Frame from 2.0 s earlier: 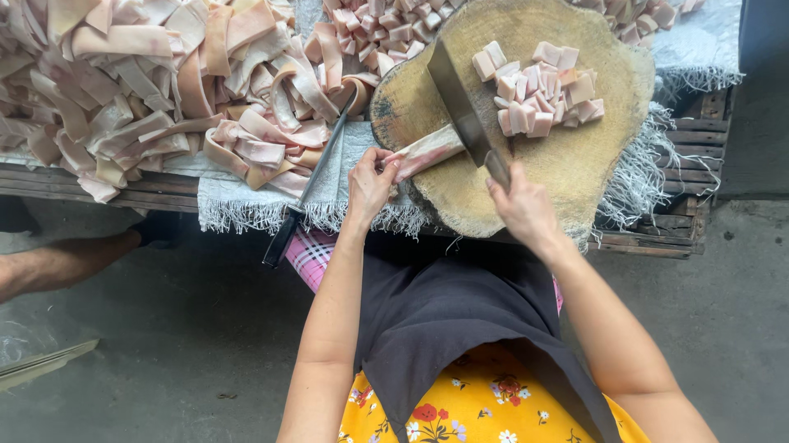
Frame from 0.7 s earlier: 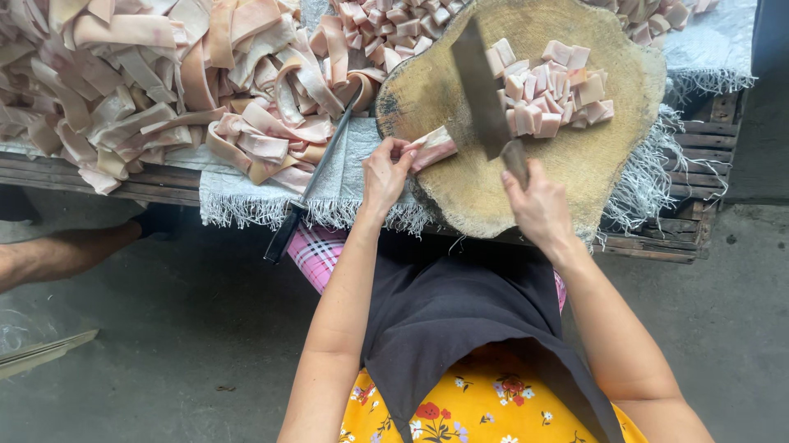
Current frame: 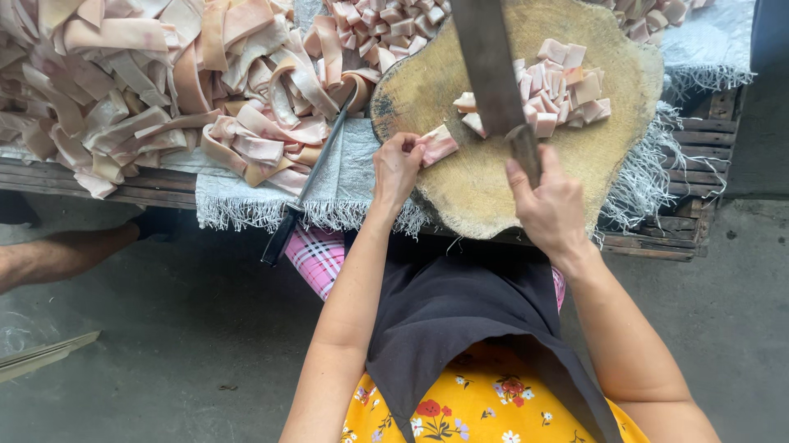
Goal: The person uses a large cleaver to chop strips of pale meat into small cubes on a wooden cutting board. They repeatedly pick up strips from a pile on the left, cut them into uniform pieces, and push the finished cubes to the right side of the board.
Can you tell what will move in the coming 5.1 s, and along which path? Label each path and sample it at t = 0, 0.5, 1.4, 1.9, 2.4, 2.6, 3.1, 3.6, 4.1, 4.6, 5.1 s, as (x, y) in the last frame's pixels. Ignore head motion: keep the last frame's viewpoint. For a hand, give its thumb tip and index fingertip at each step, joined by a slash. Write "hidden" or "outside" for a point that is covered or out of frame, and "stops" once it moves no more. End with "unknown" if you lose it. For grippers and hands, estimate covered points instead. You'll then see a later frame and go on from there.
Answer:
large cleaver: (493, 76) (458, 114) (440, 106) (436, 96) (499, 107) (505, 106) (494, 102) (494, 104) (494, 98) stops
bunch of meat strips: (307, 71) (307, 71) (307, 71) (307, 71) (300, 56) (308, 58) (319, 111) (344, 154) (344, 154) (349, 157) (340, 148)
left hand: (419, 147)/(415, 139) (408, 144)/(412, 135) (436, 147)/(427, 124) (324, 141)/(305, 126) (344, 62)/(302, 35) (326, 69)/(302, 47) (328, 147)/(329, 135) (356, 100)/(342, 64) (327, 91)/(318, 55) (336, 164)/(318, 122) (287, 113)/(291, 104)
right hand: (509, 166)/(524, 160) (488, 188)/(503, 183) (465, 189)/(486, 180) (471, 192)/(485, 183) (515, 180)/(537, 177) (517, 183)/(538, 180) (509, 178)/(532, 174) (508, 179)/(532, 176) (510, 176)/(533, 173) stops

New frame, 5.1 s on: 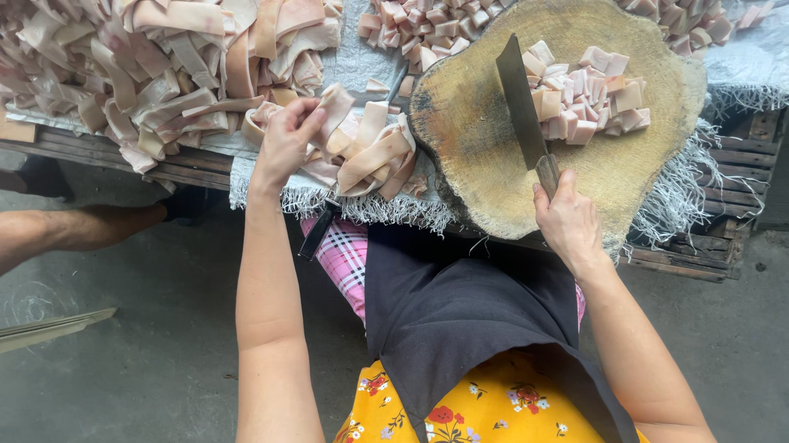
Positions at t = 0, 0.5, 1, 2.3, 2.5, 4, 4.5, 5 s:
large cleaver: (523, 108) (544, 113) (543, 111) (490, 93) (500, 97) (535, 72) (500, 83) (492, 74)
long pale meat strip: (330, 113) (469, 138) (464, 137) (437, 142) (439, 146) (449, 137) stops
left hand: (325, 111)/(328, 103) (424, 106)/(420, 104) (430, 158)/(420, 157) (403, 154)/(399, 144) (400, 156)/(397, 147) (429, 146)/(424, 138) (436, 143)/(432, 136) (427, 139)/(423, 132)
right hand: (537, 185)/(562, 183) (553, 189)/(577, 185) (548, 190)/(564, 187) (516, 164)/(536, 149) (527, 173)/(545, 162) (540, 159)/(560, 151) (520, 169)/(538, 159) (504, 169)/(523, 159)

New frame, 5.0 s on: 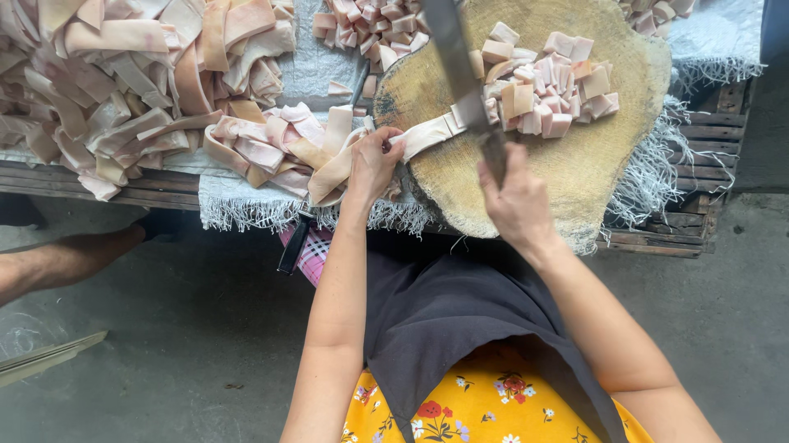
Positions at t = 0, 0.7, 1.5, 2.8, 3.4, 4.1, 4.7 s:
large cleaver: (460, 71) (460, 81) (454, 109) (428, 119) (505, 103) (499, 94) (476, 84)
flat white meat strip: hidden hidden hidden hidden (291, 138) (422, 144) (412, 148)
left hand: (402, 141)/(397, 133) (417, 138)/(413, 133) (423, 136)/(421, 132) (342, 134)/(340, 101) (316, 147)/(310, 137) (390, 149)/(389, 153) (391, 148)/(387, 150)
right hand: (480, 168)/(499, 156) (487, 178)/(504, 164) (488, 184)/(503, 175) (468, 201)/(482, 188) (524, 178)/(544, 168) (521, 176)/(536, 166) (502, 166)/(518, 159)

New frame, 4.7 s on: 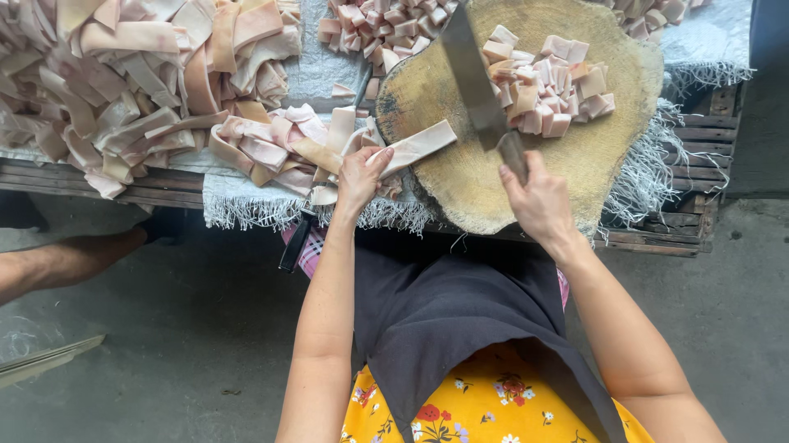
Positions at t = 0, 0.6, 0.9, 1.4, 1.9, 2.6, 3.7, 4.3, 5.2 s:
large cleaver: (476, 84) (473, 78) (439, 112) (468, 75) (505, 66) (479, 71) (480, 86) (475, 120) (502, 110)
flat white meat strip: (413, 148) (418, 144) (419, 144) (423, 145) (431, 141) (439, 142) (432, 147) hidden hidden
tan and white meat strip: (318, 155) (318, 155) (318, 155) (318, 155) (318, 155) (318, 155) (318, 155) (320, 148) (332, 124)
small heap of meat cubes: (546, 85) (546, 85) (546, 85) (546, 85) (546, 85) (546, 85) (546, 85) (526, 85) (558, 85)
left hand: (392, 148)/(388, 150) (404, 144)/(400, 143) (410, 143)/(404, 144) (419, 140)/(402, 145) (416, 146)/(409, 140) (428, 141)/(422, 137) (412, 150)/(406, 130) (337, 151)/(329, 159) (345, 135)/(327, 116)
right hand: (501, 164)/(517, 158) (502, 167)/(519, 159) (474, 181)/(491, 178) (480, 175)/(496, 167) (513, 161)/(529, 150) (492, 172)/(509, 165) (497, 170)/(504, 170) (508, 190)/(527, 180) (522, 188)/(542, 185)

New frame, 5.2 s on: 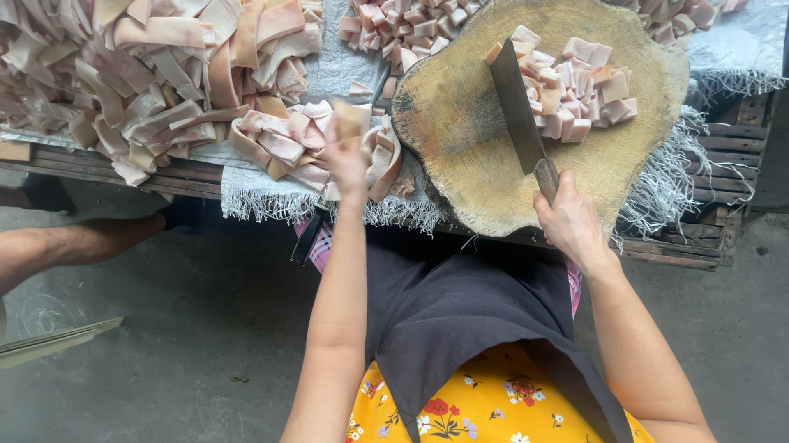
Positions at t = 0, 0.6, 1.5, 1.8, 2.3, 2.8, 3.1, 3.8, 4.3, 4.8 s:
large cleaver: (518, 113) (518, 114) (518, 114) (519, 117) (532, 80) (502, 80) (527, 85) (520, 83) (511, 96) (498, 118)
tan and white meat strip: (348, 123) (466, 144) (463, 162) (460, 146) (445, 150) stops
left hand: (359, 134)/(342, 115) (455, 169)/(439, 145) (433, 181)/(439, 165) (426, 141)/(433, 131) (416, 162)/(410, 155) (416, 164)/(408, 153) (416, 167)/(410, 157) (471, 135)/(473, 125) (431, 146)/(425, 143) (438, 227)/(413, 202)
right hand: (536, 192)/(556, 189) (537, 192)/(556, 189) (539, 192)/(557, 187) (539, 194)/(558, 190) (527, 176)/(543, 169) (524, 159)/(540, 159) (539, 169)/(550, 167) (537, 176)/(548, 168) (528, 181)/(544, 173) (516, 188)/(529, 188)

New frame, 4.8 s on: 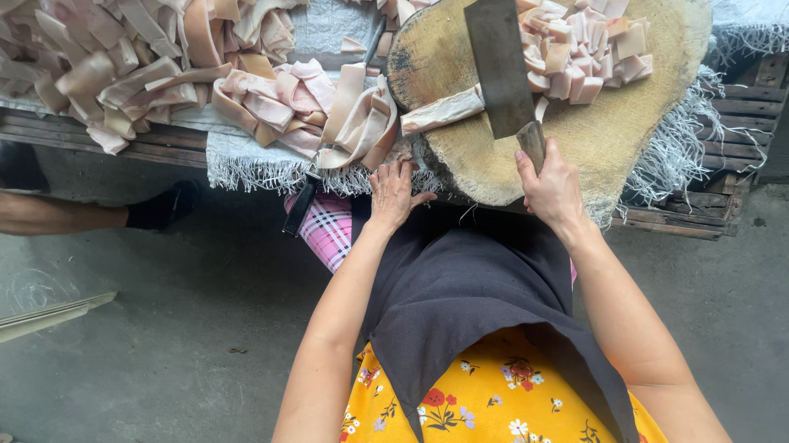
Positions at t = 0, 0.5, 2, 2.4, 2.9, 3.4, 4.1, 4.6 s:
large cleaver: (502, 76) (504, 78) (476, 69) (517, 65) (521, 73) (549, 19) (549, 10) (548, 13)
tan and white meat strip: (441, 111) (441, 111) (444, 116) (425, 110) (507, 51) (460, 90) stops
left hand: (434, 197)/(409, 169) (401, 189)/(403, 183) (414, 124)/(404, 123) (401, 103)/(398, 102) (478, 50)/(478, 46) (427, 99)/(422, 96) (431, 95)/(428, 92) (438, 97)/(435, 92)
right hand: (517, 154)/(531, 155) (515, 155)/(534, 154) (505, 148)/(527, 136) (538, 148)/(558, 136) (538, 156)/(555, 149) (549, 133)/(568, 124) (531, 116)/(547, 105) (544, 122)/(559, 116)

